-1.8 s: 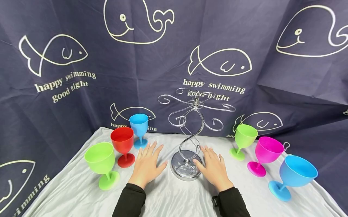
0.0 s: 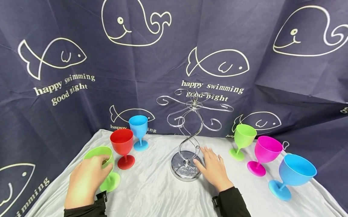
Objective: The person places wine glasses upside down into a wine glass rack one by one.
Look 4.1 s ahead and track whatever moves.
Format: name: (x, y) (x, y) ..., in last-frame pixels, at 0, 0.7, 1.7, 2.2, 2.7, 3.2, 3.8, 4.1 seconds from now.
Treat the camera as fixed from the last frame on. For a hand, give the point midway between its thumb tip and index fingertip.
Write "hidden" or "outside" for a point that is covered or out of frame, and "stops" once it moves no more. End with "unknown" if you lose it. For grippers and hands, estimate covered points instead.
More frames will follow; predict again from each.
green plastic wine glass: (102, 162) (102, 162) (102, 163) (129, 165) (162, 161) (176, 160) (181, 162) (182, 164)
left hand: (106, 165) (105, 166) (104, 167) (114, 168) (143, 162) (160, 164) (166, 168) (168, 168)
right hand: (196, 155) (197, 155) (196, 156) (198, 155) (201, 154) (202, 154) (192, 156) (189, 157)

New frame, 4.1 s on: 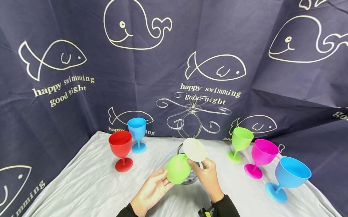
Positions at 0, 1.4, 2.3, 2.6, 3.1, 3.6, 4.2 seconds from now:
green plastic wine glass: (181, 166) (195, 166) (213, 148) (215, 135) (212, 118) (201, 115) (194, 117)
left hand: (167, 170) (156, 168) stops
right hand: (187, 159) (196, 156) (214, 137) (219, 122) (216, 105) (202, 101) (197, 105)

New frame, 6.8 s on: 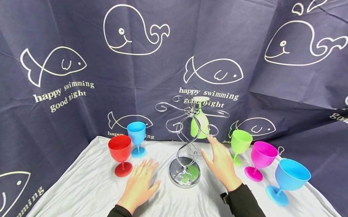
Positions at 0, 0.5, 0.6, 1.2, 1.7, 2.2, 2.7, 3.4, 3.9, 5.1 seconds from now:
red plastic wine glass: (121, 151) (121, 151) (121, 151) (121, 151) (121, 151) (121, 151) (118, 150) (129, 152) (155, 164) (180, 183)
right hand: (204, 144) (198, 163) (198, 164) (199, 168) (199, 168) (199, 168) (200, 168) (200, 168) (196, 172) (189, 182)

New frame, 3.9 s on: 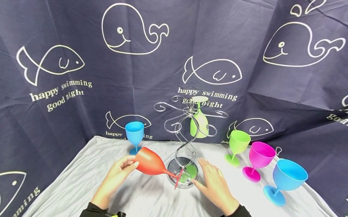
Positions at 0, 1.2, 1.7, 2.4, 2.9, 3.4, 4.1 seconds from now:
red plastic wine glass: (153, 165) (179, 183) (181, 186) (185, 184) (188, 183) (191, 182) (202, 174)
left hand: (136, 163) (167, 184) (170, 185) (159, 173) (143, 165) (137, 164) (136, 165)
right hand: (194, 172) (188, 183) (187, 179) (191, 176) (193, 174) (196, 173) (207, 165)

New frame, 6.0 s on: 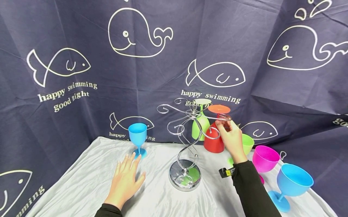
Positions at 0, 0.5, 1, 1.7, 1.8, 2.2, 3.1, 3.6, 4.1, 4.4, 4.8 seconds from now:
right hand: (217, 122) (219, 124) (224, 126) (221, 125) (220, 126) (220, 127) (227, 133) (228, 147) (221, 159) (218, 164) (214, 169)

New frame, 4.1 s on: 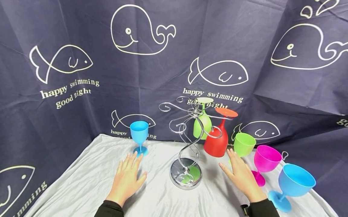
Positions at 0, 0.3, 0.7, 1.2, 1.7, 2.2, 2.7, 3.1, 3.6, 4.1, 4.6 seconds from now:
blue plastic wine glass: (140, 135) (140, 135) (140, 135) (140, 135) (140, 135) (140, 135) (141, 133) (140, 135) (138, 136) (136, 139) (135, 149)
left hand: (141, 165) (141, 165) (141, 165) (142, 166) (141, 161) (142, 139) (141, 135) (138, 138) (137, 139) (133, 142) (126, 151)
right hand: (223, 158) (219, 164) (215, 168) unknown

